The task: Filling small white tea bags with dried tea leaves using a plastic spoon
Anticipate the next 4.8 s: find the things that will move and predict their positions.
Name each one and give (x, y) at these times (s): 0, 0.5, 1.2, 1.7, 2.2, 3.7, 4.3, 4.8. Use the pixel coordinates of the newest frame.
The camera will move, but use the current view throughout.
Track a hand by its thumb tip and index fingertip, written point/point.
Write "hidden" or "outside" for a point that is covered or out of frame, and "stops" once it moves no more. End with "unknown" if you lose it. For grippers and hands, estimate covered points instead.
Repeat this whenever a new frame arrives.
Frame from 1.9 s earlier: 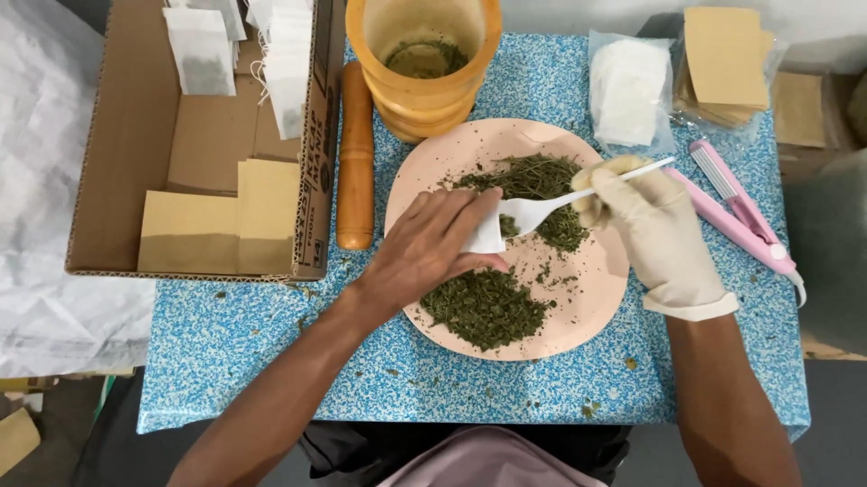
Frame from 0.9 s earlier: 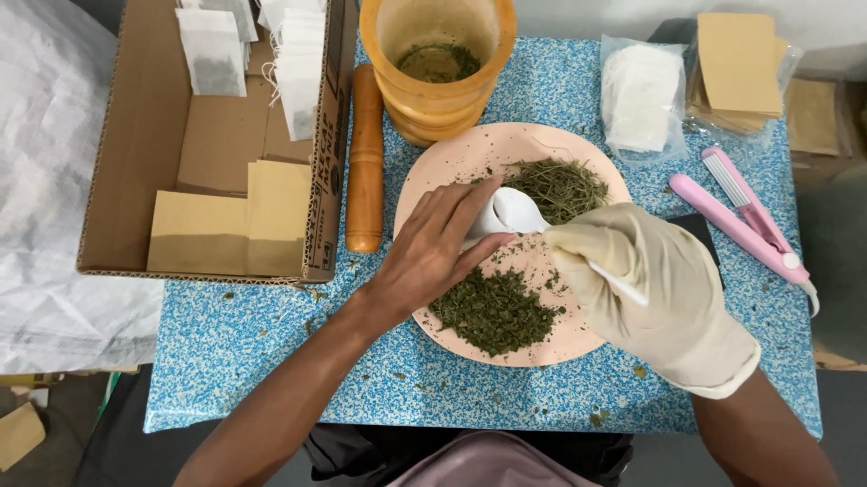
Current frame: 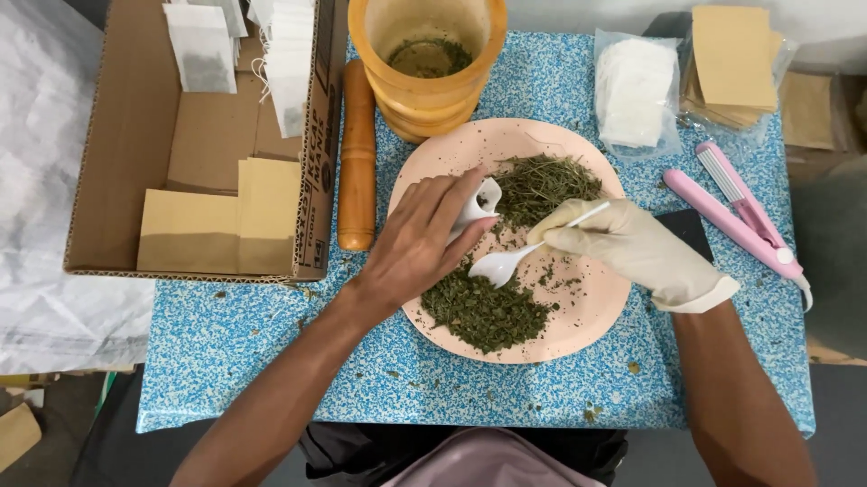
white plastic spoon: (536, 246) (544, 238) (585, 188) (557, 231) (595, 222) (564, 244) (593, 228) (589, 203)
left hand: (488, 224)/(484, 171) (490, 225)/(486, 172) (501, 239)/(488, 181) (499, 233)/(487, 180) (493, 231)/(483, 179) (493, 230)/(489, 180) (494, 235)/(491, 183) (500, 240)/(490, 188)
right hand: (546, 229)/(526, 234) (560, 215)/(540, 226) (616, 170)/(594, 177) (557, 240)/(553, 220) (612, 198)/(592, 218) (573, 210)/(555, 236) (620, 191)/(599, 207) (613, 195)/(589, 205)

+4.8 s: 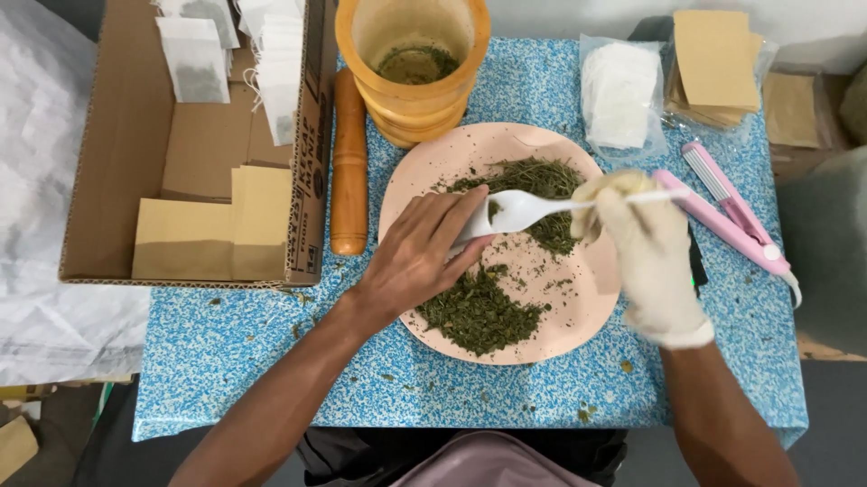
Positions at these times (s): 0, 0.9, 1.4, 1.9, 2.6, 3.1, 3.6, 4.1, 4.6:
white plastic spoon: (576, 204) (554, 246) (545, 253) (587, 223) (558, 224) (581, 212) (552, 274) (548, 290) (548, 290)
left hand: (491, 242)/(479, 191) (484, 226)/(477, 184) (485, 229)/(476, 187) (484, 228)/(476, 185) (483, 229)/(472, 185) (466, 215)/(475, 180) (447, 210)/(472, 178) (457, 212)/(470, 177) (468, 213)/(477, 195)
right hand: (599, 196)/(576, 206) (567, 245)/(547, 246) (558, 242)/(537, 248) (617, 201)/(598, 210) (570, 243)/(560, 227) (604, 211)/(584, 203) (559, 312)/(554, 281) (517, 264)/(525, 240) (483, 207)/(468, 192)

